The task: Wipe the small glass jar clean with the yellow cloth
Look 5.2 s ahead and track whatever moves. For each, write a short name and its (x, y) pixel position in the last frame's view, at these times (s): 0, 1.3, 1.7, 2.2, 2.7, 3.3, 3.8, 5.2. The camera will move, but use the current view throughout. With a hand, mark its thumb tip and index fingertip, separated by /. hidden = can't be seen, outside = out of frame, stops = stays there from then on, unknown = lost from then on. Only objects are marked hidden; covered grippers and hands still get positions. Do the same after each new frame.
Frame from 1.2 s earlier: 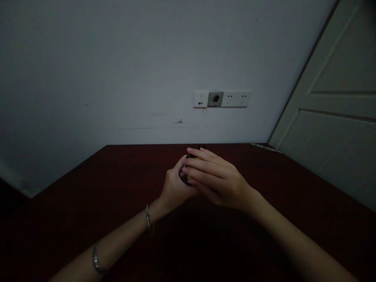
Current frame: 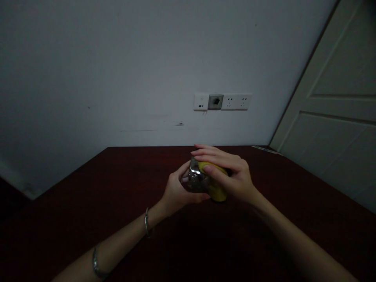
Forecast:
small glass jar: (197, 176) (193, 170) (191, 168) (195, 168) (198, 165) (196, 166) (196, 169) (197, 178)
yellow cloth: (216, 183) (213, 177) (204, 171) (212, 164) (215, 165) (211, 164) (214, 171) (217, 178)
left hand: (211, 196)/(201, 161) (207, 182)/(201, 165) (204, 178)/(201, 172) (199, 193)/(204, 167) (202, 191)/(202, 151) (202, 188)/(201, 163) (205, 193)/(200, 156) (202, 200)/(199, 158)
right hand: (205, 169)/(194, 160) (204, 184)/(193, 152) (197, 184)/(190, 150) (199, 173)/(202, 138) (201, 169)/(201, 139) (198, 171)/(199, 141) (208, 152)/(201, 139) (203, 160)/(197, 151)

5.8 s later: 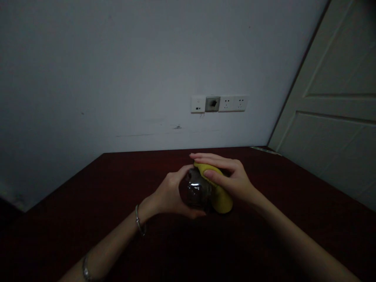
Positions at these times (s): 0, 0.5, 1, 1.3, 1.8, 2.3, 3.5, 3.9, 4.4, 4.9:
small glass jar: (196, 189) (195, 186) (196, 183) (196, 186) (196, 186) (195, 185) (188, 182) (185, 179) (191, 182) (192, 182)
yellow cloth: (218, 190) (214, 187) (213, 181) (213, 184) (214, 182) (211, 182) (200, 178) (198, 182) (206, 180) (207, 180)
left hand: (204, 213)/(199, 166) (202, 210)/(198, 166) (204, 207)/(201, 163) (204, 211)/(201, 165) (203, 213)/(201, 167) (202, 203)/(199, 169) (198, 200)/(196, 161) (197, 197)/(195, 161) (198, 202)/(195, 161) (200, 201)/(196, 162)
right hand: (204, 174)/(195, 161) (202, 178)/(192, 163) (202, 175)/(199, 163) (201, 177)/(199, 172) (203, 181)/(194, 170) (200, 181)/(192, 173) (202, 190)/(191, 184) (203, 196)/(190, 196) (205, 187)/(194, 180) (202, 183)/(192, 174)

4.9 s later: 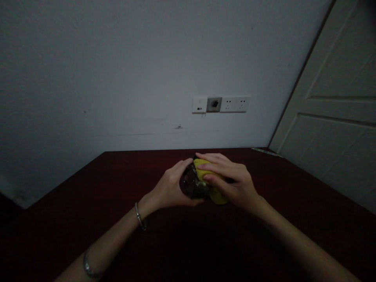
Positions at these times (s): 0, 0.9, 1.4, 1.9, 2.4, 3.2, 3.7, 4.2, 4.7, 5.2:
yellow cloth: (209, 178) (203, 173) (210, 179) (213, 180) (201, 178) (215, 178) (212, 177) (210, 175) (211, 175) (207, 177)
left hand: (202, 199)/(198, 161) (203, 195)/(196, 162) (205, 202)/(199, 162) (206, 206)/(200, 164) (203, 202)/(199, 170) (211, 207)/(203, 173) (210, 204)/(202, 172) (209, 200)/(202, 170) (207, 200)/(202, 169) (208, 197)/(200, 169)
right hand: (204, 181)/(194, 172) (202, 185)/(194, 176) (204, 177)/(198, 170) (205, 175)/(198, 168) (199, 192)/(189, 186) (208, 170)/(201, 163) (209, 177)/(204, 168) (208, 180)/(204, 171) (209, 177)/(204, 169) (206, 189)/(198, 182)

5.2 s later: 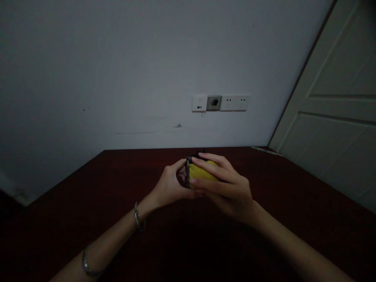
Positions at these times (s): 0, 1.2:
yellow cloth: (203, 173) (195, 171)
right hand: (202, 186)/(193, 178) (195, 183)/(182, 178)

